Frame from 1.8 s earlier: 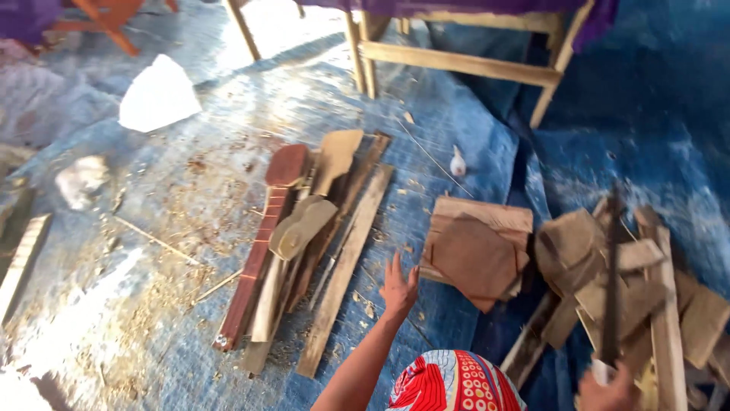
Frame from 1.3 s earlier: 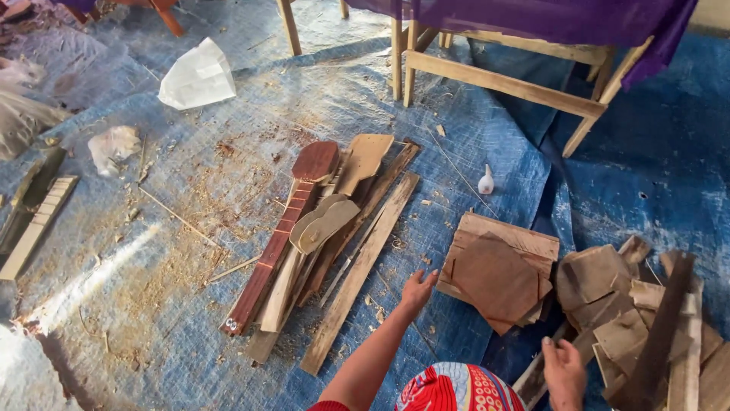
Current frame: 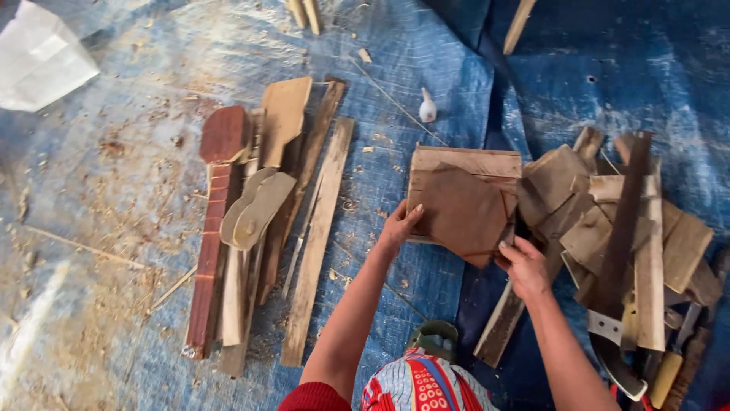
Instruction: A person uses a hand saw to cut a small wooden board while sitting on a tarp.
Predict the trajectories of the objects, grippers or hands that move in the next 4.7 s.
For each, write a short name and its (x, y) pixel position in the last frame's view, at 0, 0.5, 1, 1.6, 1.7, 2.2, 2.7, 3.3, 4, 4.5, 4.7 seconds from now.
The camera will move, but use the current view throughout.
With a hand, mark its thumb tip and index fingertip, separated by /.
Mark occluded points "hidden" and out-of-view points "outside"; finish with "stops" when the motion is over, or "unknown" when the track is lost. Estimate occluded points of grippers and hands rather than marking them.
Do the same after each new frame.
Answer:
dark brown polygonal wooden board: (459, 212) (459, 206) (464, 223) (422, 222) (417, 223) (418, 226) (418, 223) (424, 223) (466, 223) stops
stack of light wooden boards: (465, 192) (466, 188) (476, 201) (436, 201) (432, 201) (432, 201) (432, 198) (436, 198) (472, 201) (477, 196) (469, 218)
small rectangular wood block: hidden hidden hidden (516, 212) (511, 215) (533, 219) (687, 210) stops
pile of wood scraps: (614, 226) (614, 226) (614, 226) (614, 226) (614, 226) (614, 226) (607, 216) (642, 220) (636, 242) stops
left hand: (431, 201)/(417, 195) (430, 196)/(410, 190) (446, 216)/(421, 198) (391, 217)/(380, 206) (389, 217)/(377, 207) (390, 219)/(378, 208) (390, 223)/(385, 209) (395, 221)/(389, 206) (443, 210)/(421, 196) (444, 219)/(423, 200) (442, 224)/(424, 206)
right hand: (500, 242)/(507, 234) (516, 207)/(515, 213) (510, 231)/(519, 232) (487, 225)/(494, 227) (497, 227)/(511, 226) (530, 241)/(546, 225) (523, 199)/(517, 166) (541, 196)/(555, 179) (520, 226)/(510, 229) (506, 264)/(490, 275) (486, 264)/(480, 269)

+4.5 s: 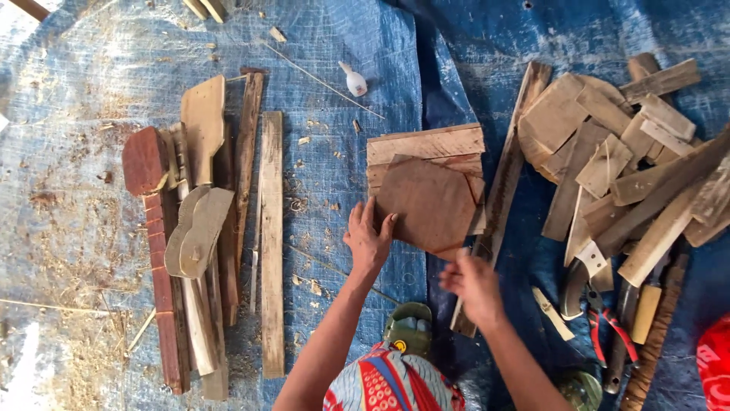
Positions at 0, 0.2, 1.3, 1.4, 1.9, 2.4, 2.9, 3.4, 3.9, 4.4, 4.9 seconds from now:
hand saw: (644, 213) (644, 213) (657, 222) (657, 224) (666, 231) (563, 222) (474, 223) (467, 229) (470, 230) (468, 235) (466, 228)
dark brown polygonal wooden board: (425, 204) (426, 208) (429, 181) (426, 180) (413, 189) stops
stack of light wooden boards: (427, 178) (424, 204) stops
left hand: (395, 214)/(371, 197) (397, 216)/(376, 199) (442, 236)/(432, 187) (439, 237)/(429, 187) (432, 243)/(430, 190) (434, 245)/(433, 194) (435, 241)/(431, 194) (434, 243)/(433, 196) (425, 233)/(438, 198) (427, 231)/(436, 197) (429, 244)/(432, 196)
right hand: (469, 247)/(457, 260) (448, 253)/(444, 258) (550, 307)/(572, 303) (548, 306)/(572, 304) (570, 293)/(582, 291) (516, 309)/(521, 301) (466, 304)/(475, 294) (459, 317)/(471, 303) (458, 325)/(466, 313) (459, 331)/(469, 318) (461, 316)/(478, 305)

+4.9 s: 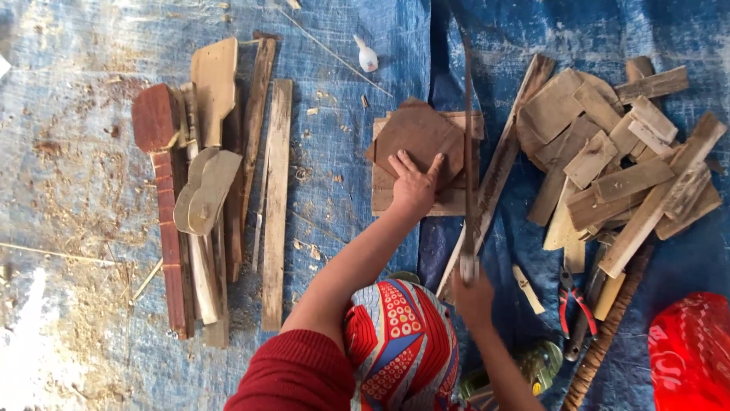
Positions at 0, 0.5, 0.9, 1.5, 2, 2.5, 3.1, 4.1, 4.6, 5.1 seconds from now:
hand saw: (469, 183) (470, 165) (470, 167) (469, 164) (469, 173) (468, 180) (469, 168) (470, 190) (476, 204) (473, 203)
left hand: (431, 202)/(437, 155) (429, 203)/(438, 156) (429, 197)/(438, 155) (429, 193)/(441, 154) (427, 188)/(439, 155) (433, 200)/(437, 153) (432, 198)/(438, 154) (427, 188)/(440, 152) (433, 198)/(435, 151) (437, 187)/(438, 147)
right hand: (455, 270)/(472, 262) (460, 250)/(464, 247) (457, 250)/(473, 240) (459, 253)/(467, 243) (461, 262)/(470, 256) (466, 269)/(481, 256) (465, 251)/(480, 241) (470, 279)/(479, 267) (470, 283)/(482, 265) (471, 284)/(486, 270)

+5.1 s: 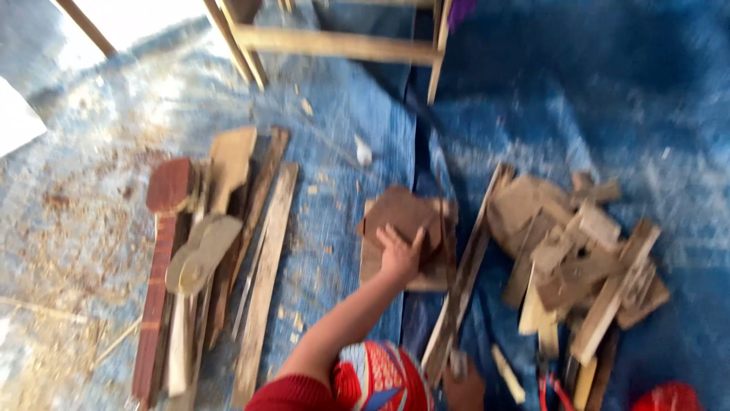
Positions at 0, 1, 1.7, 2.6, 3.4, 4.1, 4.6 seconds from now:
hand saw: (449, 285) (456, 243) (458, 263) (454, 231) (456, 230) (465, 258) (464, 265)
left hand: (420, 264)/(423, 229) (417, 258)/(428, 230) (428, 264)/(428, 226) (422, 264)/(428, 229) (434, 255)/(430, 232) (440, 240)/(435, 215) (439, 240)/(435, 217)
right hand: (445, 367)/(459, 354) (442, 325)/(463, 319) (461, 361)/(471, 350) (450, 309)/(465, 305) (452, 312)/(464, 312) (463, 357)/(474, 349) (462, 364)/(475, 354)

